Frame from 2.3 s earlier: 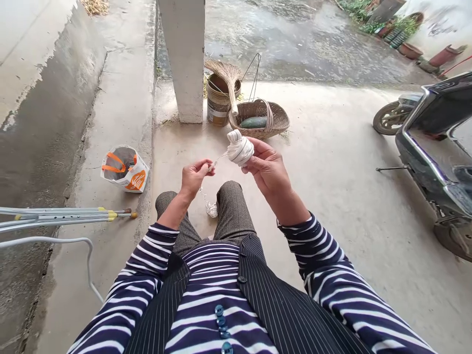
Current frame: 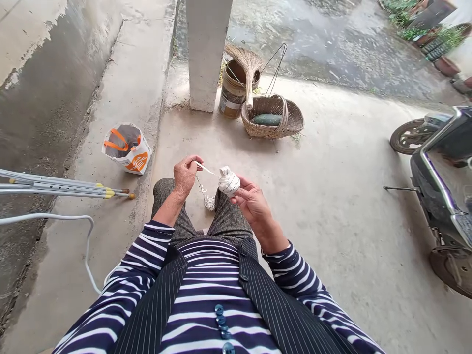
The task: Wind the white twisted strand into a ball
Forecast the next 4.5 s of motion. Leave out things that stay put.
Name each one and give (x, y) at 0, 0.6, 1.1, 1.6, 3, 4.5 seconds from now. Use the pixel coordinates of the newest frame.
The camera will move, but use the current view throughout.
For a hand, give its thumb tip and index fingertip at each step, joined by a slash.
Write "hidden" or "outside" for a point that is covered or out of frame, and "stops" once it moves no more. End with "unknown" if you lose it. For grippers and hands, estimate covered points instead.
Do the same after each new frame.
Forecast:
white twine ball: (229, 182) (226, 169) (221, 188) (226, 184) (228, 192) (233, 191)
loose white twisted strand: (201, 165) (218, 183) (215, 192) (217, 193) (213, 196) (214, 191)
left hand: (196, 164)/(202, 163) (214, 188)/(220, 191) (220, 185)/(221, 192) (220, 189)/(219, 196) (216, 187)/(217, 179) (216, 189)/(214, 197)
right hand: (229, 188)/(229, 176) (231, 173)/(226, 165) (223, 192)/(215, 183) (228, 190)/(223, 180) (234, 195)/(229, 189) (236, 197)/(229, 188)

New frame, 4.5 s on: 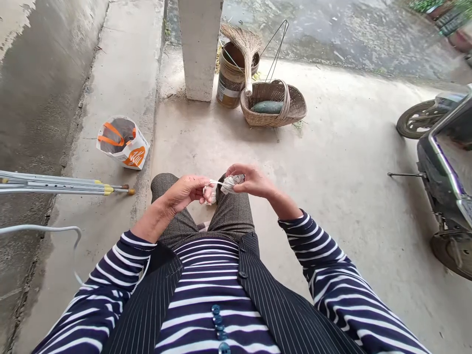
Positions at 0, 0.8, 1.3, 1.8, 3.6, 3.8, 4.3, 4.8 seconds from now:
white twine ball: (232, 183) (231, 173) (232, 174) (223, 192) (269, 182) (267, 182) (244, 180) (244, 186)
loose white twisted strand: (212, 184) (218, 193) (216, 193) (205, 182) (200, 143) (209, 140) (228, 180) (228, 184)
left hand: (213, 182)/(212, 190) (217, 200)/(214, 202) (216, 201)/(211, 209) (206, 172)/(210, 176) (190, 110)/(197, 114) (208, 116)/(215, 116) (233, 185)/(235, 178) (229, 189)/(226, 198)
right hand: (235, 189)/(228, 180) (235, 179)/(226, 171) (236, 178)/(226, 171) (229, 200)/(220, 188) (274, 186)/(265, 171) (271, 187)/(263, 171) (249, 184)/(246, 177) (251, 188)/(246, 178)

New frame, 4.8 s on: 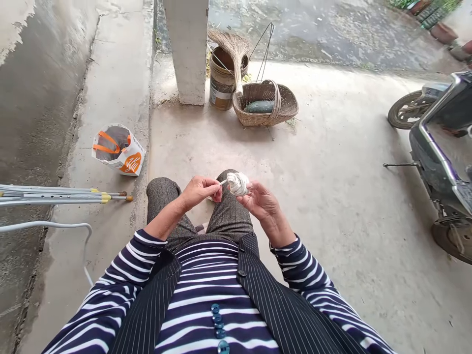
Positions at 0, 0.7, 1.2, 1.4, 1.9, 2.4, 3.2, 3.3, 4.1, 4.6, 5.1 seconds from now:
white twine ball: (237, 184) (229, 195) (227, 185) (240, 162) (229, 154) (263, 153) (254, 157) (249, 156) (238, 156) (239, 156) (239, 162)
loose white twisted strand: (222, 183) (219, 186) (222, 181) (223, 178) (216, 171) (187, 141) (206, 163) (210, 164) (214, 164) (219, 174) (215, 171)
left hand: (222, 187)/(221, 197) (221, 186)/(218, 193) (225, 188)/(220, 194) (225, 187)/(224, 193) (218, 182)/(215, 176) (171, 123)/(175, 126) (193, 148)/(199, 143) (200, 157)/(204, 150) (213, 166)/(213, 173) (219, 182)/(222, 176) (211, 174)/(211, 183)
right hand: (244, 185)/(239, 176) (230, 206)/(227, 188) (229, 196)/(227, 179) (237, 173)/(241, 155) (226, 168)/(233, 148) (262, 166)/(268, 148) (256, 169)/(256, 149) (250, 167)/(251, 148) (240, 164)/(240, 152) (241, 162)/(240, 151) (243, 169)/(238, 154)

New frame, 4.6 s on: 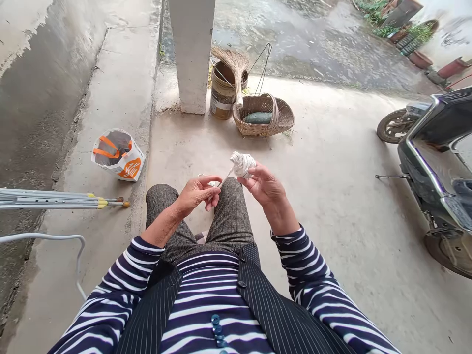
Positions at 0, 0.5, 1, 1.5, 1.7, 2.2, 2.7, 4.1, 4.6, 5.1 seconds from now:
white twine ball: (243, 164) (243, 170) (243, 170) (242, 180) (238, 182) (231, 180) (229, 176) (234, 196) (228, 185) (226, 190)
loose white twisted strand: (223, 182) (219, 178) (221, 186) (212, 186) (221, 189) (219, 188) (214, 183) (215, 172) (217, 193) (212, 193)
left hand: (223, 190)/(225, 183) (216, 182)/(215, 190) (224, 187)/(225, 189) (217, 183)/(214, 195) (226, 191)/(223, 199) (225, 192)/(220, 203) (219, 179)/(218, 188) (209, 170)/(212, 172) (219, 205)/(215, 209) (216, 194)/(213, 208)
right hand: (246, 171)/(245, 160) (247, 177)/(242, 162) (247, 178)/(244, 165) (248, 187)/(240, 173) (242, 189)/(237, 177) (233, 189)/(233, 172) (230, 186)/(231, 170) (238, 211)/(237, 188) (231, 188)/(226, 184) (226, 191)/(216, 190)

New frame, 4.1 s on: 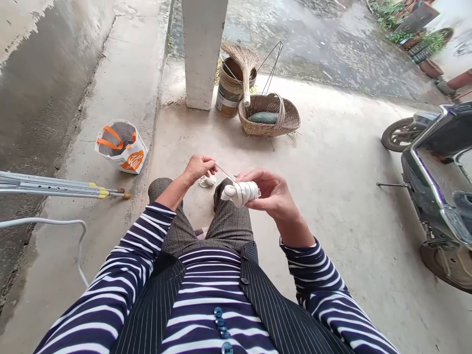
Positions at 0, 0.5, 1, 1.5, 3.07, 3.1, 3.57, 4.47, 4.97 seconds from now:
white twine ball: (241, 193) (235, 181) (231, 187) (230, 194) (301, 204) (300, 205) (288, 202) (241, 179) (284, 163)
loose white twisted strand: (219, 168) (220, 189) (218, 189) (214, 185) (194, 148) (194, 143) (206, 118) (224, 179) (218, 169)
left hand: (213, 166)/(217, 168) (222, 202)/(218, 205) (222, 190)/(218, 204) (215, 182)/(215, 192) (165, 136)/(168, 139) (161, 129)/(166, 132) (192, 79)/(194, 76) (235, 182)/(236, 183) (203, 177)/(203, 181)
right hand: (244, 208)/(244, 185) (237, 185)/(233, 180) (230, 189)/(221, 187) (229, 198)/(219, 193) (310, 219)/(308, 192) (311, 219)/(309, 193) (299, 218)/(296, 190) (248, 186)/(246, 170) (288, 176)/(289, 153)

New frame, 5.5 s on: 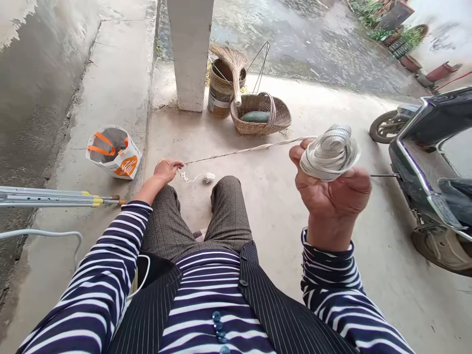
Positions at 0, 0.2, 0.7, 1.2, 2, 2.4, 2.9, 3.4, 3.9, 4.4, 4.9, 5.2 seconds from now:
white twine ball: (330, 153) (271, 166) (232, 163) (233, 181) (234, 206) (232, 178) (226, 190) (225, 191) (234, 191) (246, 181) (235, 183) (243, 177)
loose white twisted strand: (206, 158) (203, 165) (219, 166) (208, 178) (214, 183) (231, 205) (218, 202) (216, 202) (207, 196) (209, 196) (225, 193) (219, 196)
left hand: (179, 166)/(184, 168) (185, 165)/(189, 162) (220, 169)/(221, 176) (208, 178)/(211, 183) (213, 184)/(211, 190) (235, 220)/(231, 229) (224, 203)/(222, 211) (221, 200)/(218, 209) (206, 195)/(198, 206) (208, 200)/(204, 201) (231, 195)/(232, 193) (221, 201)/(215, 209)
right hand: (332, 173)/(326, 147) (273, 174)/(270, 151) (238, 172)/(237, 157) (240, 188)/(237, 171) (240, 217)/(234, 197) (231, 187)/(237, 173) (228, 196)/(220, 188) (225, 198)/(218, 191) (237, 198)/(228, 187) (245, 189)/(240, 179) (233, 188)/(231, 179) (241, 181)/(238, 174)

